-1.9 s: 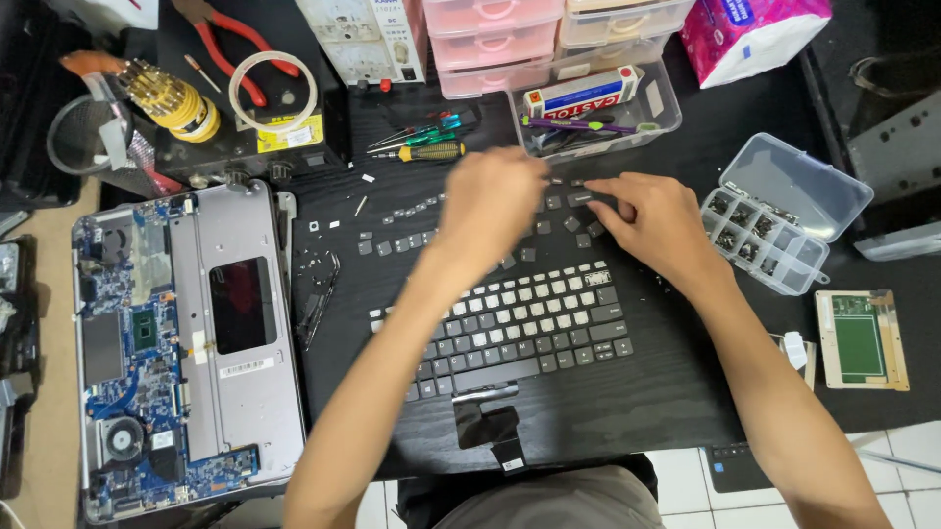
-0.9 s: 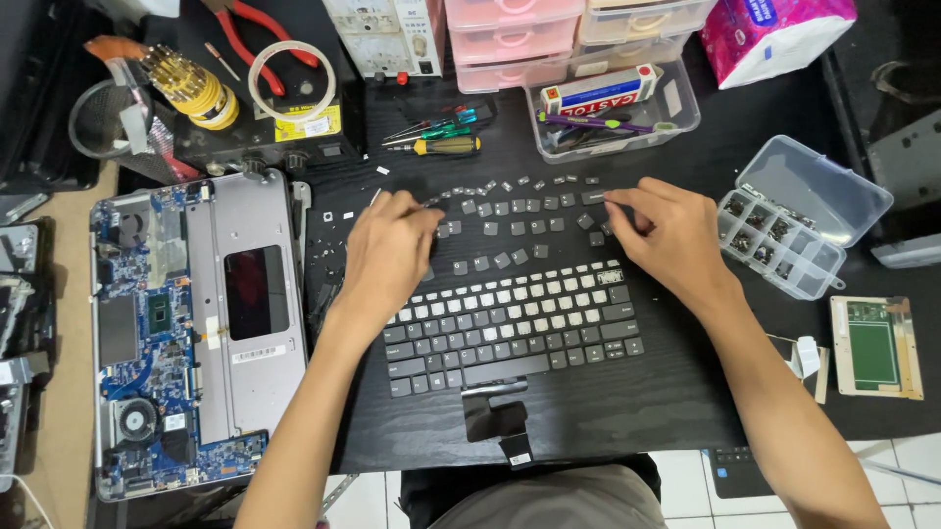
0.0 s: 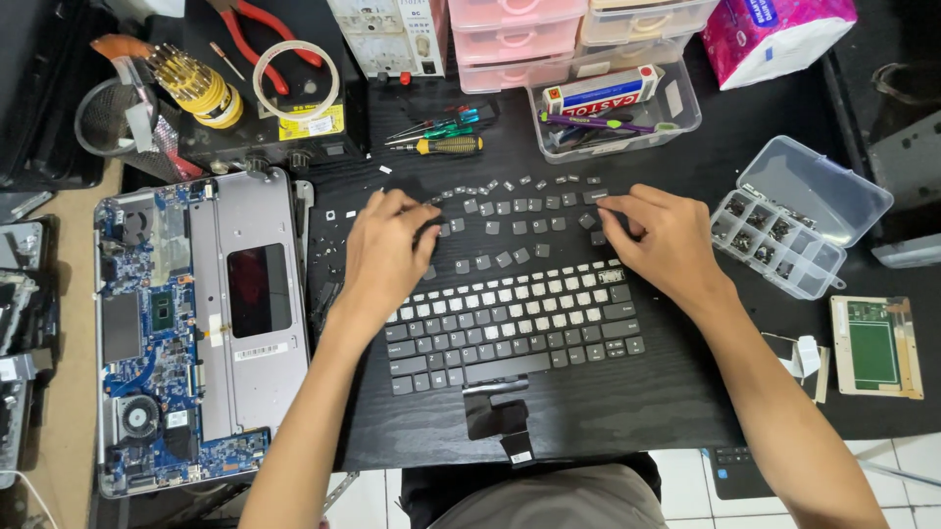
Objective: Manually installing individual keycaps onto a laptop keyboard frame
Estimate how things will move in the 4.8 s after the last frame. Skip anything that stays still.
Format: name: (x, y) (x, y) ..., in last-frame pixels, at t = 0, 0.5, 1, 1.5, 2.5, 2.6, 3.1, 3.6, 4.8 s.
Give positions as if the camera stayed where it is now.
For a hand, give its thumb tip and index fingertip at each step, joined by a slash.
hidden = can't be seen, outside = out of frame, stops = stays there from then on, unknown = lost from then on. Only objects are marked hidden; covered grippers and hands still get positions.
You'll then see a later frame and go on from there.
left hand: (433, 232)/(439, 220) (438, 227)/(441, 217) (453, 216)/(454, 208) (470, 216)/(466, 216) (469, 218)/(465, 210) (468, 214)/(466, 208) (425, 228)/(423, 215) (413, 243)/(414, 231) (409, 239)/(410, 230)
right hand: (603, 211)/(602, 208) (602, 211)/(602, 208) (602, 212)/(602, 209) (530, 224)/(526, 219) (496, 211)/(502, 212) (498, 213)/(502, 212) (476, 208)/(481, 203) (453, 223)/(455, 216) (427, 225)/(451, 226)

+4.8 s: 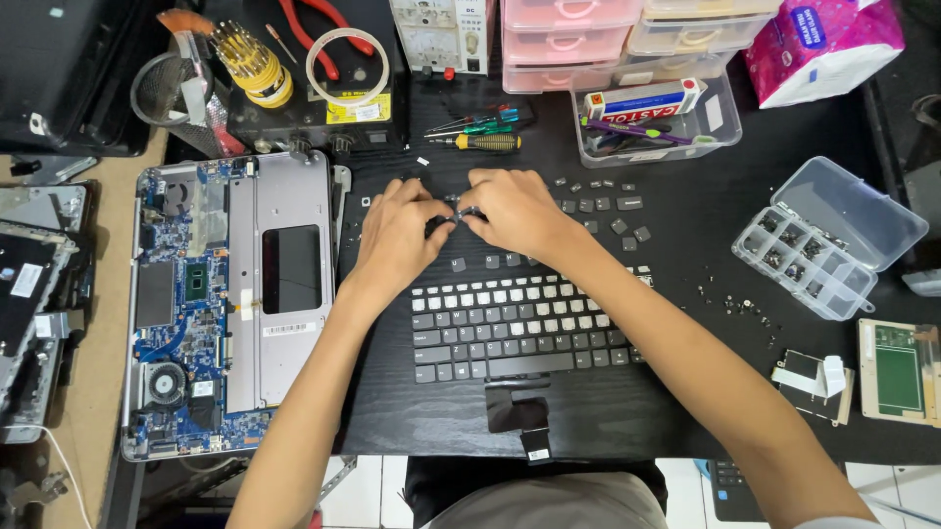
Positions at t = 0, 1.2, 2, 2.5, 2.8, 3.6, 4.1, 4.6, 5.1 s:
left hand: (446, 230)/(448, 222) (488, 219)/(490, 211) (537, 208)/(536, 199) (548, 211)/(550, 201) (535, 209)/(535, 198) (523, 234)/(523, 231) (522, 236)/(524, 228) (510, 236)/(516, 230) (418, 221)/(426, 218)
right hand: (466, 218)/(490, 220) (623, 209)/(617, 201) (623, 222)/(618, 213) (587, 211)/(583, 200) (588, 210)/(587, 203) (610, 223)/(605, 213) (610, 226)/(604, 219) (623, 218)/(619, 217) (630, 209)/(631, 210)

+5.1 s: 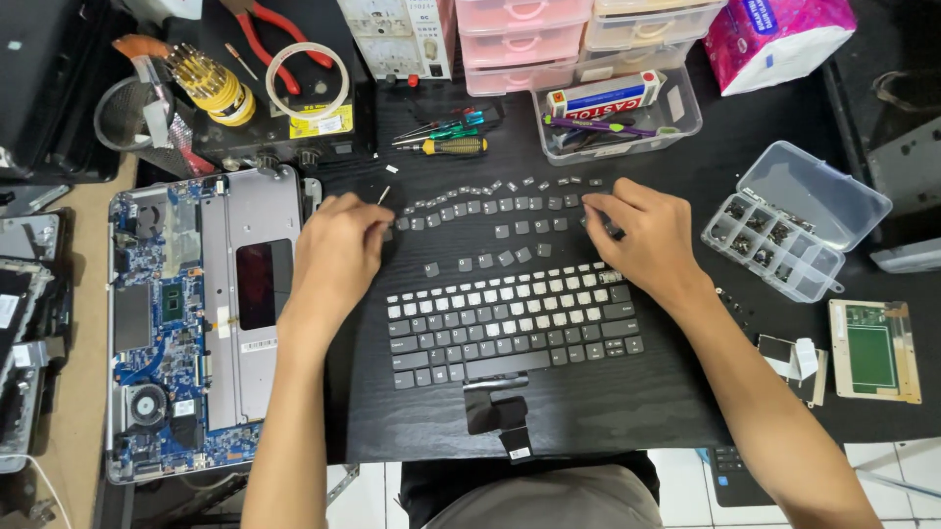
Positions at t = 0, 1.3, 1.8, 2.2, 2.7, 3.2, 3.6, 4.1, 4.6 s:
wide dark gray backspace keycap: (595, 198) (595, 198) (595, 198) (595, 198) (595, 198) (598, 204) (612, 209) (617, 274) (617, 274)
left hand: (382, 228)/(389, 225) (380, 222)/(385, 220) (389, 218)/(391, 218) (402, 225)/(403, 218) (487, 215)/(489, 219) (520, 222)/(524, 223) (472, 296)/(479, 288) (583, 322)/(589, 300) (619, 332)/(604, 284)
right hand: (589, 204)/(590, 205) (587, 206)/(587, 208) (594, 201)/(594, 203) (608, 196)/(608, 197) (614, 210)/(609, 196) (615, 206)/(610, 200) (617, 208)/(620, 201) (637, 273)/(630, 252) (632, 275)/(625, 252)

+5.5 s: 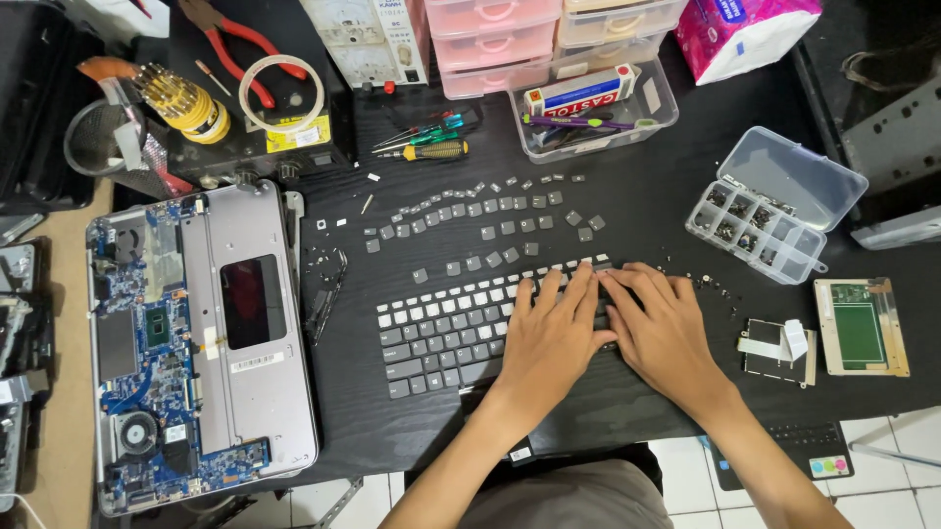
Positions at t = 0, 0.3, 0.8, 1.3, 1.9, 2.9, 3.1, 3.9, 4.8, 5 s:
left hand: (618, 334)/(592, 280) (627, 339)/(595, 281) (623, 339)/(592, 282) (630, 340)/(594, 278) (632, 337)/(594, 280) (622, 326)/(593, 284) (619, 324)/(591, 285) (609, 322)/(600, 302) (635, 335)/(608, 296) (636, 338)/(610, 295)
right hand: (609, 305)/(602, 280) (608, 305)/(602, 277) (605, 306)/(599, 274) (611, 306)/(602, 275) (612, 306)/(601, 273) (622, 307)/(605, 281) (629, 308)/(609, 280) (628, 318)/(606, 295) stops

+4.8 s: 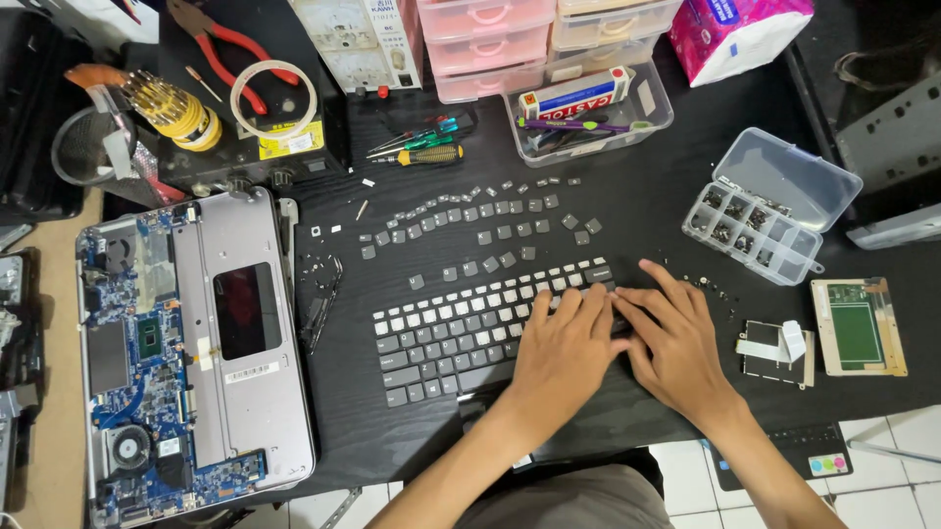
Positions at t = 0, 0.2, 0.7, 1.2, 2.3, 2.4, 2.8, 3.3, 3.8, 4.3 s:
left hand: (635, 338)/(608, 299) (636, 341)/(609, 298) (622, 332)/(606, 298) (615, 324)/(605, 299) (617, 323)/(605, 301) (616, 323)/(604, 299) (605, 316)/(605, 297) (608, 302)/(600, 278) (605, 299)/(601, 276) (595, 316)/(605, 300)

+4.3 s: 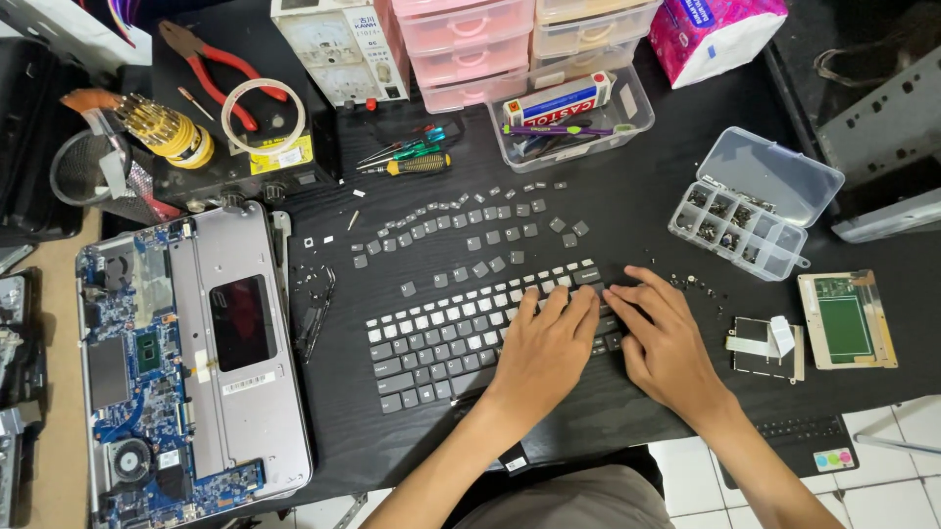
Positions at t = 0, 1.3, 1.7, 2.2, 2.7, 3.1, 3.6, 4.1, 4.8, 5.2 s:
left hand: (584, 319)/(593, 302) (573, 309)/(590, 300) (582, 314)/(592, 302) (568, 318)/(584, 303) (572, 306)/(584, 298) (588, 313)/(595, 303) (590, 313)/(595, 303) (583, 323)/(593, 299) (574, 297)/(593, 280) (573, 304)/(591, 284)

